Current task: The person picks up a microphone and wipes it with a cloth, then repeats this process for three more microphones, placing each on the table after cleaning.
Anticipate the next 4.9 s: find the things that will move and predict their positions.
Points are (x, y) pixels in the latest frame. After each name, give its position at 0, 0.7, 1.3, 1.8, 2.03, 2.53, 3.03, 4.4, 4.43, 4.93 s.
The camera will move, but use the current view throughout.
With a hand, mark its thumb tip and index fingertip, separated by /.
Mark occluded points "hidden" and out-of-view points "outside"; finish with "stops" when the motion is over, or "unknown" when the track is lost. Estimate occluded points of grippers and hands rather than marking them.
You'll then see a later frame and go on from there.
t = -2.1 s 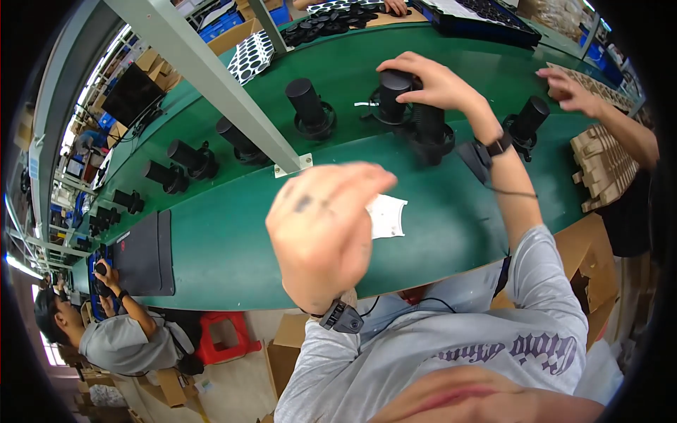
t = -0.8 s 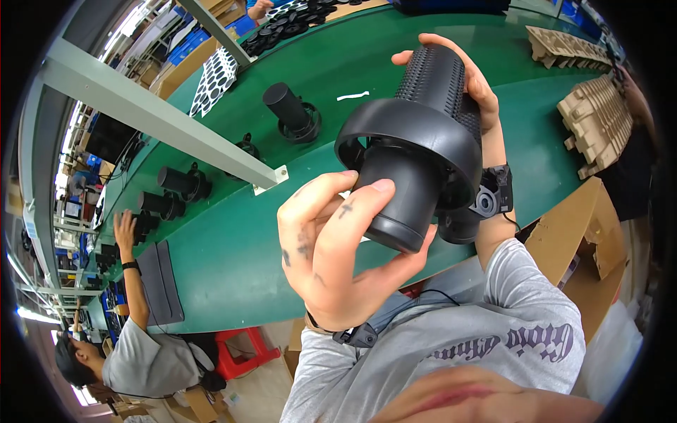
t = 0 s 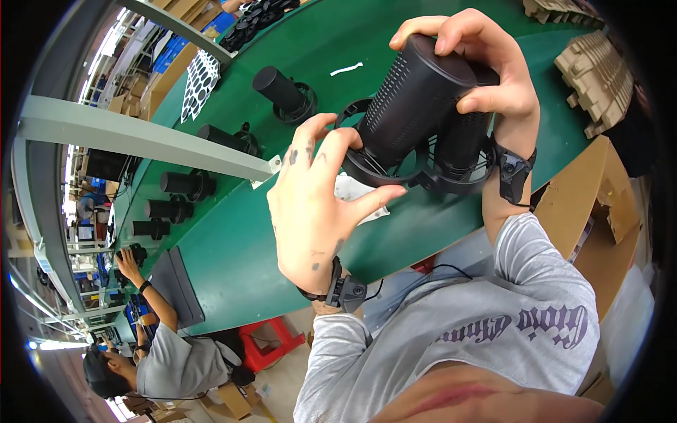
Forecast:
black microphone with shock mount: (404, 114) (414, 126) (426, 99) (386, 120) (396, 123) (403, 126) (400, 130) outside outside outside
black microphone with shock mount: (461, 143) (470, 142) (471, 142) (460, 172) (468, 185) (472, 196) (464, 207) (394, 125) (391, 126) (413, 119)
left hand: (391, 189)/(349, 145) (404, 207)/(361, 171) (425, 170)/(335, 121) (407, 216)/(300, 161) (411, 216)/(332, 173) (395, 229)/(421, 224) (411, 241)/(436, 258) (390, 211)/(315, 185) (386, 210)/(313, 187) (376, 217)/(331, 165)
right hand: (486, 155)/(491, 74) (470, 125)/(450, 59) (509, 88)/(485, 24) (480, 32)/outside (473, 24)/outside (472, 18)/outside (471, 25)/outside outside outside outside

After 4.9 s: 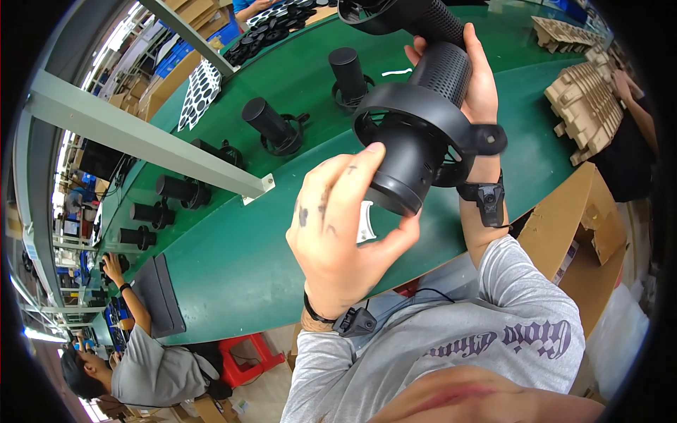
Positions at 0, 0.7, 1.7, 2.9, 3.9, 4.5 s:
black microphone with shock mount: (400, 15) (397, 18) (374, 38) (465, 92) stops
black microphone with shock mount: (419, 129) (425, 145) (416, 181) (501, 124) stops
black microphone with shock mount: (273, 126) (273, 126) (273, 126) (273, 126) (273, 126) (260, 163)
black microphone with shock mount: (350, 78) (350, 78) (350, 78) (350, 78) (340, 117) (269, 265)
left hand: (399, 202)/(377, 144) (408, 220)/(452, 225) (433, 257)/(447, 268) (280, 340)/(283, 338) (228, 377)/(233, 377) (236, 245)/(169, 201)
right hand: (472, 28)/(424, 26) (473, 25)/(422, 21) (418, 35)/(367, 34) (512, 52)/(515, 47) (324, 88)/(271, 63) (352, 113)/(330, 44)

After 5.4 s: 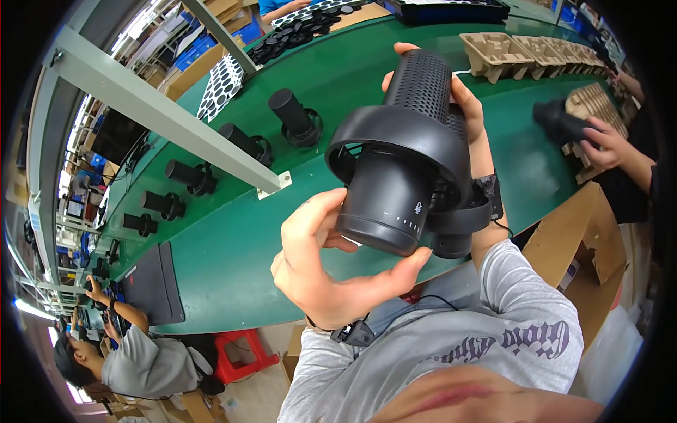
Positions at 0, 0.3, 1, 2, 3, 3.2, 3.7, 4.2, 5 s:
black microphone with shock mount: (402, 150) (392, 151) (400, 153) (430, 164) (332, 130) (329, 129) (312, 137) (338, 138) (344, 188)
black microphone with shock mount: (457, 217) (448, 218) (443, 223) (455, 208) (410, 251) (417, 263) (407, 272) (414, 260) (376, 277)
left hand: (418, 244)/(334, 183) (404, 237)/(326, 184) (381, 231)/(417, 234) (395, 236)/(333, 129) (356, 182)/(253, 132) (351, 182)/(248, 135) (333, 178)/(242, 141) (356, 190)/(274, 143) (358, 245)/(287, 234)
right hand: (462, 75)/(395, 45) (460, 78)/(393, 48) (465, 83)/(396, 45) (506, 158)/(474, 41) (378, 203)/(358, 174) (388, 216)/(358, 187) (383, 241)/(323, 205) (395, 200)/(362, 177) (408, 105)/(348, 75)

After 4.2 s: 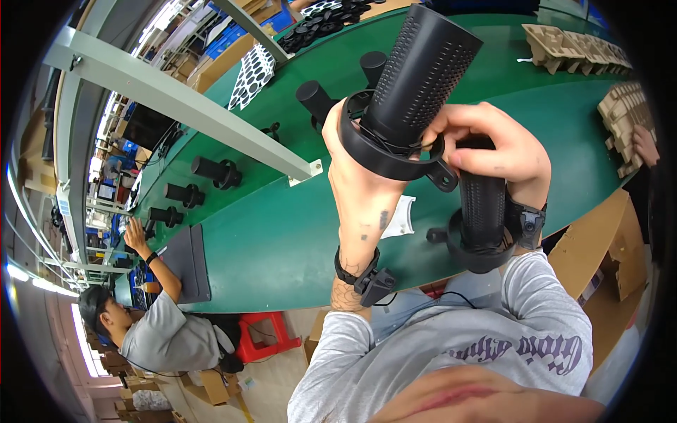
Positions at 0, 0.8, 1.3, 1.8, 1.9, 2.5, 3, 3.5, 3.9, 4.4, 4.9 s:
black microphone with shock mount: (407, 104) (423, 142) (435, 149) (458, 120) (466, 39) (516, 31) (500, 31) (481, 33) (472, 35) (417, 37) (420, 36)
black microphone with shock mount: (481, 211) (477, 206) (486, 222) (468, 219) (469, 166) (451, 151) (452, 160) (446, 170) (445, 178) (452, 196) (438, 196)
left hand: (421, 154)/(345, 106) (429, 200)/(382, 172) (441, 221)/(467, 232) (396, 196)/(361, 156) (387, 192)/(313, 131) (452, 227)/(394, 154) (410, 234)/(438, 194) (429, 245)/(454, 260) (437, 257)/(460, 272) (414, 225)/(408, 172) (391, 213)/(394, 209)
right hand: (459, 162)/(429, 141) (473, 76)/(412, 51) (476, 69)/(415, 54) (505, 42)/(442, 24) (524, 44)/(471, 33) (533, 56)/(476, 33) (539, 55)/(482, 31) (527, 47)/(470, 28) (507, 44)/(455, 33) (468, 58)/(418, 58) (465, 58)/(410, 58)

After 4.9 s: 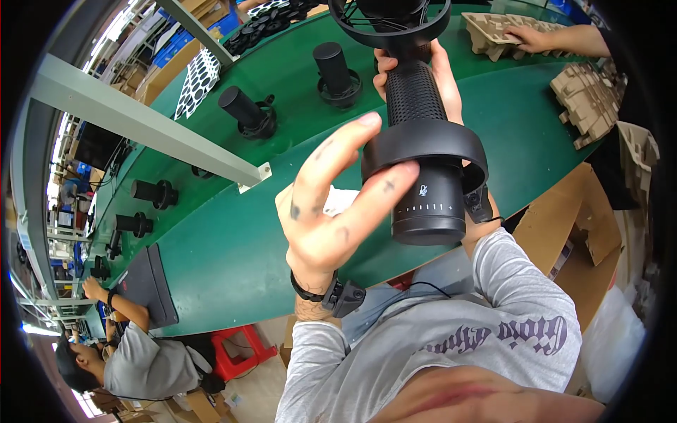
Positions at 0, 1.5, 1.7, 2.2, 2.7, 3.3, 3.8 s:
black microphone with shock mount: (391, 19) (396, 27) (397, 27) (402, 18) (433, 19) (418, 33) (481, 27)
black microphone with shock mount: (423, 153) (389, 175) (384, 174) (382, 170) (404, 171) (377, 183) (398, 159)
left hand: (386, 170)/(396, 159) (345, 169)/(337, 153) (337, 170)/(329, 152) (326, 187)/(321, 172) (344, 209)/(342, 189) (325, 207)/(317, 193) (344, 263)/(275, 148)
right hand: (431, 37)/(382, 39) (491, 45)/(436, 24) (483, 44)/(425, 26) (459, 43)/(399, 38) (448, 48)/(399, 33) (454, 53)/(391, 33) (504, 56)/(446, 30)

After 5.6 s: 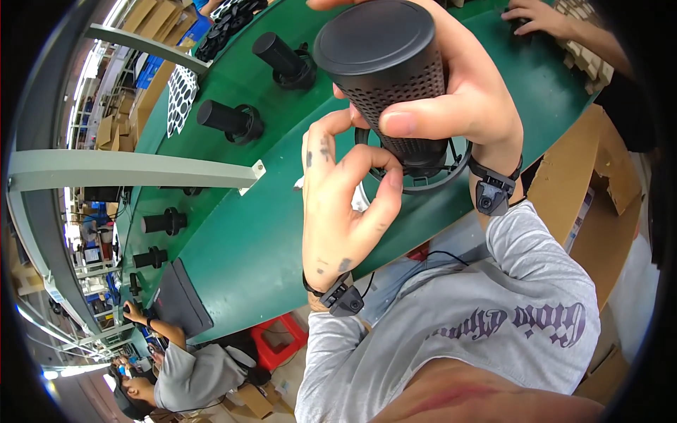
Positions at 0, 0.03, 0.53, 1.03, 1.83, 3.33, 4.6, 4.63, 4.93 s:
black microphone with shock mount: (397, 100) (393, 101) (386, 95) (418, 77) (270, 125) (298, 171) (334, 185) (333, 186) (344, 172)
left hand: (390, 177)/(385, 165) (390, 176)/(385, 164) (384, 165)/(383, 162) (377, 161)/(308, 100) (345, 165)/(188, 151) (349, 235)/(214, 245) (376, 269)/(393, 294) (377, 270)/(392, 295) (359, 264)/(387, 267)
right hand: (369, 118)/outside (367, 117)/(318, 1) (359, 110)/(316, 2) (381, 119)/outside (337, 171)/(330, 146) (327, 20)/(294, 48) (329, 21)/(279, 44) (327, 22)/(278, 46) (336, 19)/(305, 24)

